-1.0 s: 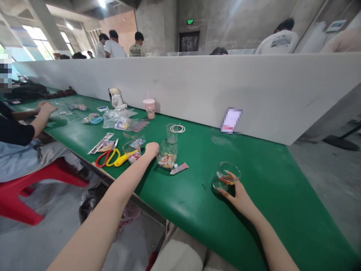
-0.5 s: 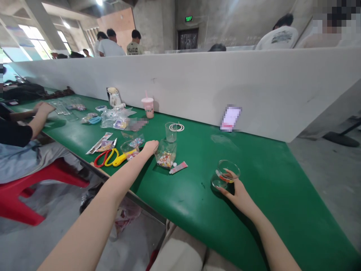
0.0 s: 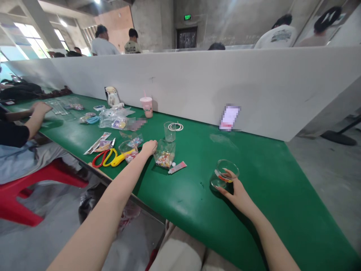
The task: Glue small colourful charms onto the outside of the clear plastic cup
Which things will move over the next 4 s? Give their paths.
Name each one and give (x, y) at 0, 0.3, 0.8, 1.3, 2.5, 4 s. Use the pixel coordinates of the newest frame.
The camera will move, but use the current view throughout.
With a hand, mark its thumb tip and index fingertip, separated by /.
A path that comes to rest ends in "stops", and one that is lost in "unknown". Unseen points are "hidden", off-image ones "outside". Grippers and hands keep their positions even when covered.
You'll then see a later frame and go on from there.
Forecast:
clear square container of colourful charms: (164, 154) (164, 154) (164, 154) (164, 154) (179, 153) (175, 153)
right hand: (219, 186)/(223, 171) (219, 186)/(223, 171) (218, 186)/(223, 170) (208, 184)/(226, 161) (178, 154)/(171, 133) (173, 157)/(170, 138)

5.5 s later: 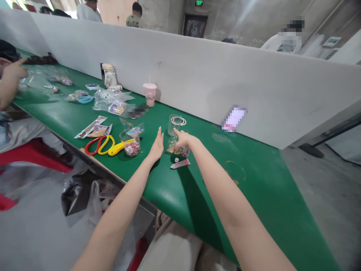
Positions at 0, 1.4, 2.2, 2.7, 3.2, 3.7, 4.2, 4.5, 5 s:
clear square container of colourful charms: (178, 148) (172, 151) (170, 140) stops
small pink glue tube: (181, 164) (181, 164) (181, 164) (181, 164) (181, 164) (181, 164) (181, 164) (184, 162) (190, 159)
left hand: (163, 136)/(161, 128) (150, 142)/(148, 134) (157, 136)/(158, 128) (172, 139)/(174, 137) (185, 137)/(180, 134) (194, 131)/(187, 136) (209, 230)/(202, 235) (201, 180)/(197, 172) (195, 167)/(188, 165)
right hand: (175, 151)/(174, 129) (170, 158)/(161, 136) (166, 146)/(182, 129) (212, 157)/(230, 135) (241, 222)/(249, 205) (222, 222)/(210, 212) (209, 225)/(203, 237) (247, 214)/(235, 220) (216, 202)/(215, 210)

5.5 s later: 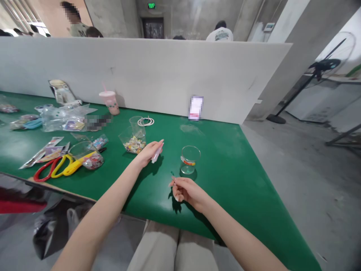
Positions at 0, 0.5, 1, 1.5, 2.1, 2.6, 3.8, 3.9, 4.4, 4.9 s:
small pink glue tube: (157, 152) (163, 155) (167, 156) (171, 158) stops
left hand: (165, 142)/(160, 150) (167, 143)/(170, 146) (171, 150)/(168, 141) (175, 152)/(174, 143) (174, 150)/(173, 143) (177, 155)/(172, 146) stops
right hand: (172, 178)/(170, 187) (173, 177)/(170, 182) (176, 174)/(170, 175) (174, 176)/(169, 176) (171, 180)/(169, 178) (172, 175)/(173, 176) stops

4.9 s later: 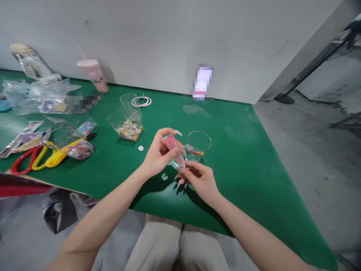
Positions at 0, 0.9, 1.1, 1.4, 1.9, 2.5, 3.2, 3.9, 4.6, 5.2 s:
small pink glue tube: (174, 150) (176, 155) (169, 148) (160, 138) (159, 147) stops
small white-backed orange charm: (183, 167) (184, 165) (184, 165) (184, 165) (181, 167) (179, 209) (182, 202) (191, 182) (192, 185) (190, 185)
left hand: (182, 149)/(176, 136) (183, 159)/(182, 146) (178, 149)/(170, 135) (168, 130)/(158, 126) (166, 139)/(160, 140) (136, 227)/(170, 218) (171, 211)/(182, 190) (183, 182)/(198, 174) (184, 183)/(202, 177) (182, 184)/(198, 178)
right hand: (179, 169)/(178, 167) (180, 167)/(178, 165) (179, 167)/(177, 163) (179, 167)/(177, 163) (178, 170)/(176, 164) (171, 215)/(166, 199) (183, 210)/(178, 193) (191, 189)/(187, 177) (191, 188)/(190, 178) (213, 196)/(212, 178)

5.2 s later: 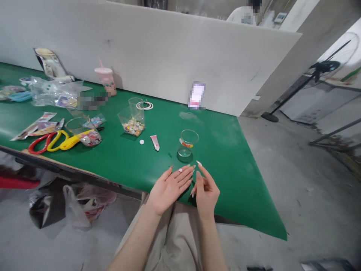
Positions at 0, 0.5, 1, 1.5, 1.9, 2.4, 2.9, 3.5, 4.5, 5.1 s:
small white-backed orange charm: (180, 170) (182, 177) (184, 178) (182, 179) (179, 180) (174, 181) hidden hidden (128, 183) (143, 180)
left hand: (174, 168)/(187, 166) (176, 174)/(189, 172) (177, 175)/(187, 176) (180, 179)/(188, 176) (181, 176)/(190, 175) (167, 184)/(166, 178) (179, 193)/(173, 180) (181, 168)/(170, 171) (131, 170)/(126, 194) (144, 168)/(141, 192)
right hand: (196, 175)/(198, 165) (189, 180)/(191, 170) (186, 179)/(183, 175) (186, 182)/(184, 177) (190, 181)/(189, 174) (189, 178)/(189, 170) (195, 177)/(196, 167) (196, 178)/(196, 167) (153, 228)/(154, 191) (158, 188)/(160, 169)

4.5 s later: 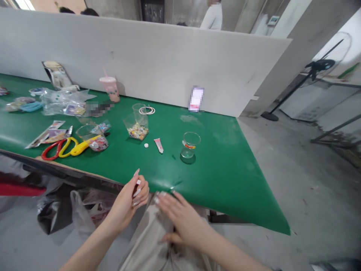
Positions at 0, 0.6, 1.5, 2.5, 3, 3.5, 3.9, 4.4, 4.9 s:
clear round cup decorated with charms: (190, 145) (190, 145) (190, 145) (190, 145) (190, 145) (191, 144) (199, 143) (188, 157) (185, 157)
small white-backed orange charm: (139, 182) (153, 179) (139, 175) (143, 179) (143, 173) (171, 161) (179, 164) (167, 161) (163, 161)
left hand: (140, 171)/(137, 193) (153, 168)/(151, 190) (141, 167)/(139, 188) (145, 169)/(143, 190) (146, 164)/(142, 183) (171, 151)/(170, 171) (175, 152)/(178, 175) (161, 151)/(168, 172) (156, 153)/(165, 172)
right hand: (162, 226)/(161, 191) (165, 188)/(166, 170) (169, 200)/(169, 180) (159, 166)/(171, 155) (176, 210)/(173, 189) (182, 154)/(193, 136) (185, 153)/(198, 140) (182, 172)/(187, 148) (177, 172)/(185, 151)

